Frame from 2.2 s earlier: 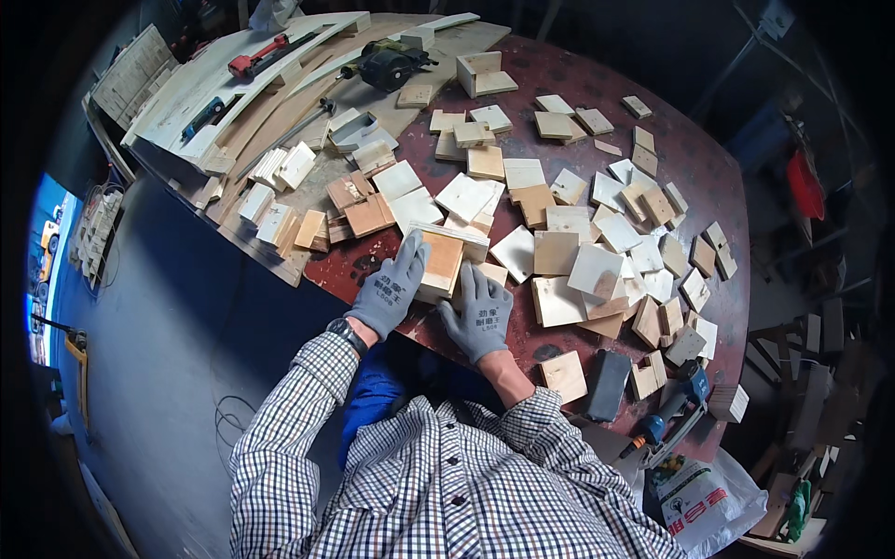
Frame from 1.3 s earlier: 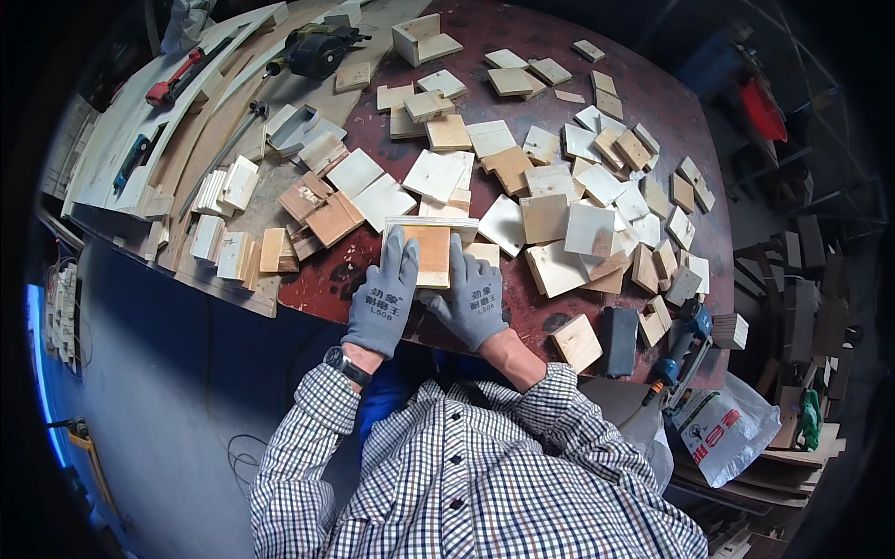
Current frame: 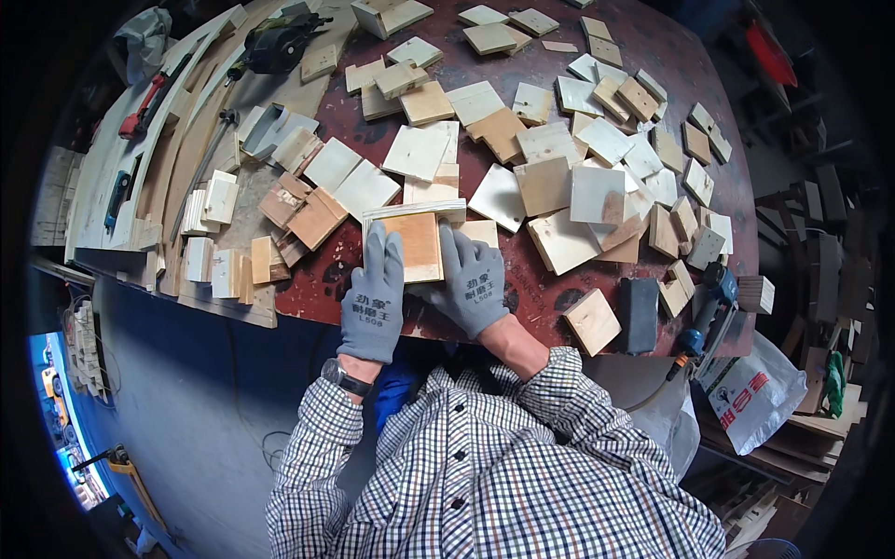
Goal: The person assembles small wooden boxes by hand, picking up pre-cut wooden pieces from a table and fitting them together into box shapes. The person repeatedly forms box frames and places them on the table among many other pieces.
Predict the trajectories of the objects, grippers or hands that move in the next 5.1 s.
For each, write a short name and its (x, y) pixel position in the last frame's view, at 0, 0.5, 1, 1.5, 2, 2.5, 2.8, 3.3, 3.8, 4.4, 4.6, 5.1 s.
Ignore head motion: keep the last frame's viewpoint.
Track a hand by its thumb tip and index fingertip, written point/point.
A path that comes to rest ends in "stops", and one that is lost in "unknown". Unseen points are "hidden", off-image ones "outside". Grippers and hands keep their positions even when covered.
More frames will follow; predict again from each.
reddish-orange wooden block: (411, 247) (411, 248) (415, 246) (416, 246) (412, 241) (411, 241) (413, 246) (418, 249) (437, 251) (461, 256) (461, 257) (400, 270)
left hand: (382, 287)/(385, 235) (384, 284)/(387, 234) (383, 286)/(387, 235) (384, 286)/(387, 234) (387, 287)/(387, 230) (387, 283)/(388, 228) (390, 289)/(394, 231) (393, 285)/(410, 234) (397, 296)/(412, 237) (492, 295)/(431, 233) (493, 286)/(437, 230) (409, 309)/(372, 246)
right hand: (419, 289)/(445, 227) (419, 288)/(445, 226) (417, 289)/(448, 226) (425, 288)/(447, 225) (419, 287)/(448, 223) (432, 286)/(445, 240) (436, 290)/(446, 258) (432, 293)/(464, 213) (445, 290)/(476, 210) (470, 293)/(498, 220) (490, 302)/(520, 226) (538, 303)/(584, 240)

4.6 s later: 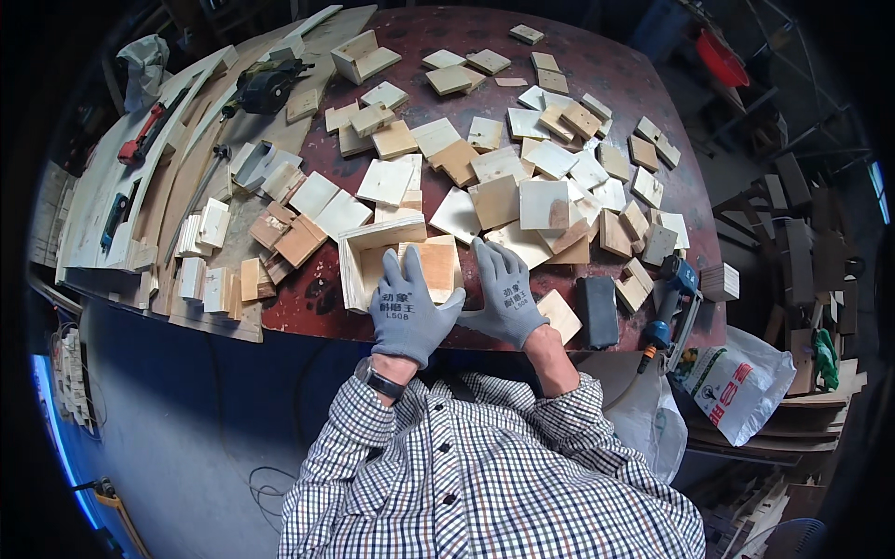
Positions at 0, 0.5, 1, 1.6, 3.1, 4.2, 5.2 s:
reddish-orange wooden block: (428, 270) (372, 272) (361, 292) (360, 315) (338, 335) (337, 335) (351, 339)
left hand: (458, 295)/(405, 247) (380, 301)/(349, 255) (343, 316)/(351, 266) (336, 339)/(352, 283) (316, 359)/(327, 305) (316, 365)/(328, 308) (331, 360)/(348, 317)
right hand: (458, 314)/(479, 239) (502, 310)/(537, 246) (516, 297)/(557, 242) (590, 247)/(599, 221) (442, 294)/(434, 232) (439, 305)/(440, 224) (450, 297)/(449, 224)

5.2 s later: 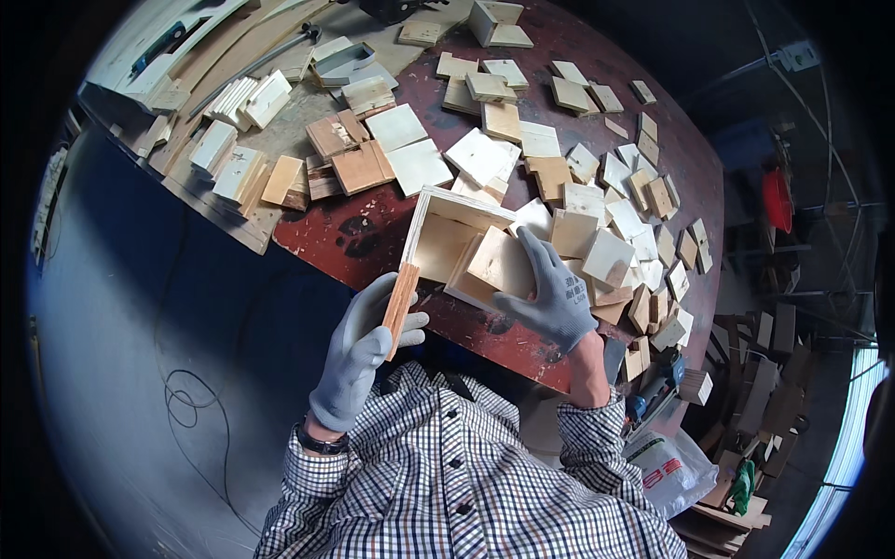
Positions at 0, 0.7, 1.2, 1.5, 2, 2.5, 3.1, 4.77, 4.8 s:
reddish-orange wooden block: (400, 307) (434, 311) (397, 317) (398, 320) (392, 318) (429, 322) (412, 321) stops
white wooden square with a brown patch: (608, 259) (608, 259) (615, 247) (652, 249) (626, 275) (637, 272) (627, 268) (620, 248) (620, 248)
left hand: (383, 327)/(394, 277) (433, 332)/(429, 271) (384, 337)/(393, 276) (379, 338)/(393, 280) (379, 339)/(387, 280) (432, 369)/(412, 275) (409, 355)/(401, 274) stops
right hand: (500, 302)/(529, 233) (553, 330)/(597, 313) (601, 258)/(617, 244) (640, 252)/(639, 252) (654, 262)/(651, 264) (659, 269)/(654, 274) (628, 285)/(632, 294) (621, 329)/(631, 313) (621, 330)/(631, 313)

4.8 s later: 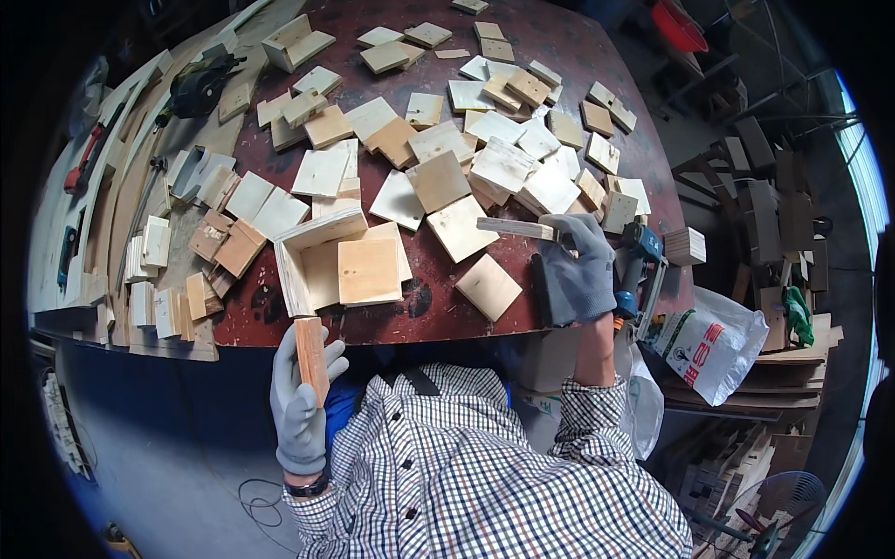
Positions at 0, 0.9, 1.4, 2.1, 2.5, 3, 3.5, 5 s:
reddish-orange wooden block: (312, 361) (314, 360) (320, 362) (308, 365) (309, 364) (308, 369) (307, 365) (247, 362)
wooden square with brown and grey-white faces: (516, 228) (526, 220) (527, 214) (521, 211) (500, 216) (513, 216) stops
thick wooden square with cream and tan faces: (461, 228) (461, 228) (463, 223) (486, 220) (455, 244) stops
dull tan wooden square: (438, 182) (438, 182) (438, 182) (438, 182) (438, 182) (438, 182) (438, 178) (460, 189)
left hand: (305, 395)/(300, 324) (311, 390)/(301, 321) (316, 392)/(304, 322) (303, 396)/(297, 326) (304, 397)/(297, 327) (306, 398)/(294, 330) (304, 391)/(294, 328) (232, 379)/(245, 340)
right hand: (545, 245)/(546, 223) (543, 222)/(550, 213) (458, 255)/(484, 216) (517, 225)/(534, 201) (467, 249)/(492, 214) (449, 267)/(466, 219) (437, 204)/(446, 151) (453, 70)/(448, 41)

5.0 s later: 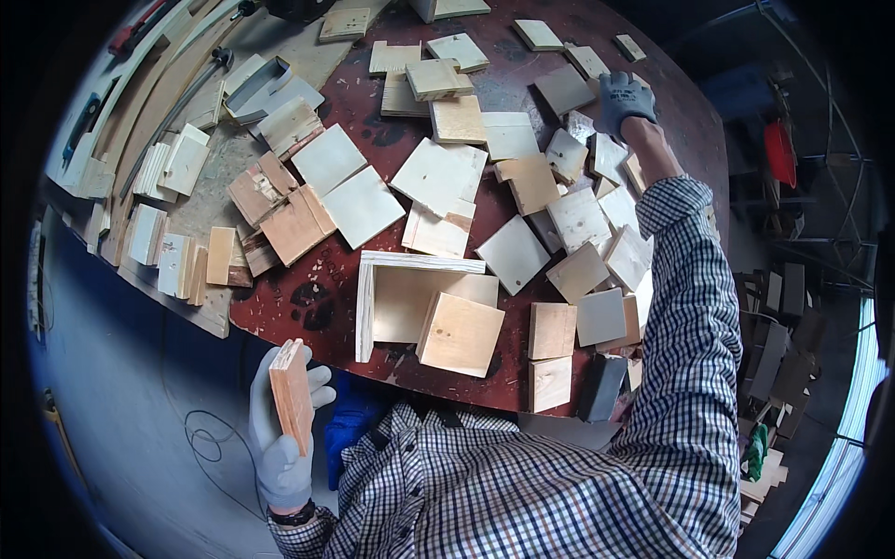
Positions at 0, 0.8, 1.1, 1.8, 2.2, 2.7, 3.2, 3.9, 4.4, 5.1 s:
reddish-orange wooden block: (291, 397) (331, 432) (337, 438) (300, 421) (287, 399) (280, 379) (273, 373) (284, 376) (291, 395) (300, 439)
thick plywood square with a peach face: hidden (630, 393) (609, 311) (518, 243) stops
tan plywood block with two dark holes: (665, 183) (665, 183) (665, 183) (665, 183) (665, 183) (665, 183) (668, 179) (638, 185) (682, 233) (507, 372)
small pale notched wooden block: (438, 78) (438, 78) (438, 78) (438, 78) (435, 76) (528, 84) stops
left hand: (285, 439)/(280, 348) (318, 484)/(324, 374) (320, 490)/(324, 380) (285, 465)/(289, 372) (268, 436)/(279, 356) (261, 414)/(272, 337) (253, 410)/(266, 335) (262, 413)/(269, 333) (270, 433)/(277, 348) (283, 487)/(292, 385)
right hand: (599, 116)/(608, 83) (612, 424)/(589, 319) (566, 327)/(623, 286) (515, 217)/(521, 191) (437, 106)/(438, 84) (409, 131)/(412, 96) (618, 174)/(661, 170) (626, 217)/(643, 169) (633, 258)/(665, 196) (490, 361)/(526, 300)

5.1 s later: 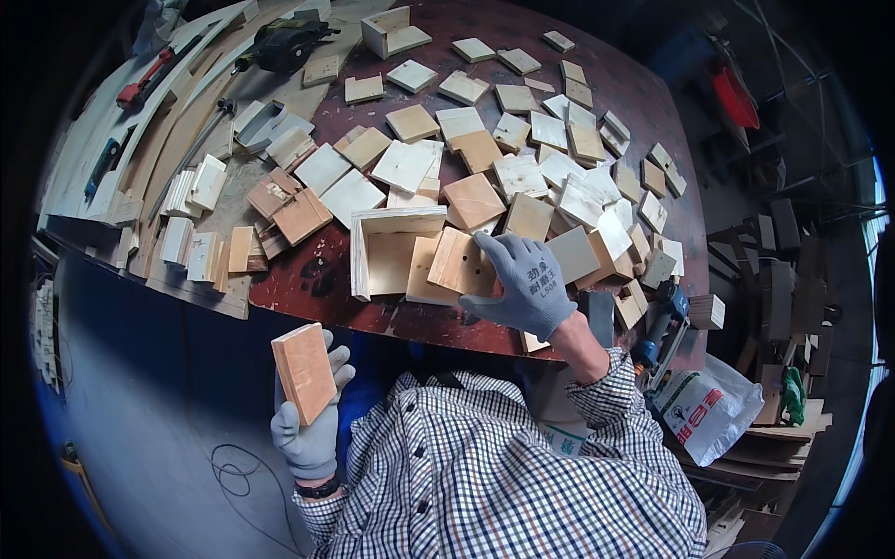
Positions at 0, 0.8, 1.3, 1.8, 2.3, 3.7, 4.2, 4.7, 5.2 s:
reddish-orange wooden block: (303, 372) (304, 371) (294, 384) (289, 384) (290, 362) (299, 356) (303, 354) (287, 347) (247, 349)
tan plywood block with two dark holes: (463, 263) (462, 269) (440, 275) (439, 253) (538, 180) stops
beige wooden square: (626, 182) (626, 182) (626, 182) (626, 182) (626, 182) (661, 204) (552, 196) (512, 197) (512, 197)
left hand: (282, 407)/(299, 334) (283, 405)/(299, 331) (277, 423)/(289, 343) (271, 422)/(279, 344) (267, 394)/(280, 327) (271, 385)/(288, 321) (274, 385)/(294, 319) (268, 376)/(286, 319) (229, 368)/(252, 340)
right hand: (469, 297)/(486, 234) (492, 296)/(473, 229) (481, 260)/(416, 248) (476, 248)/(420, 218) (549, 182)/(563, 166) (695, 236)/(650, 192) (547, 227)/(564, 187) (564, 130)/(568, 126) (564, 96)/(587, 107)

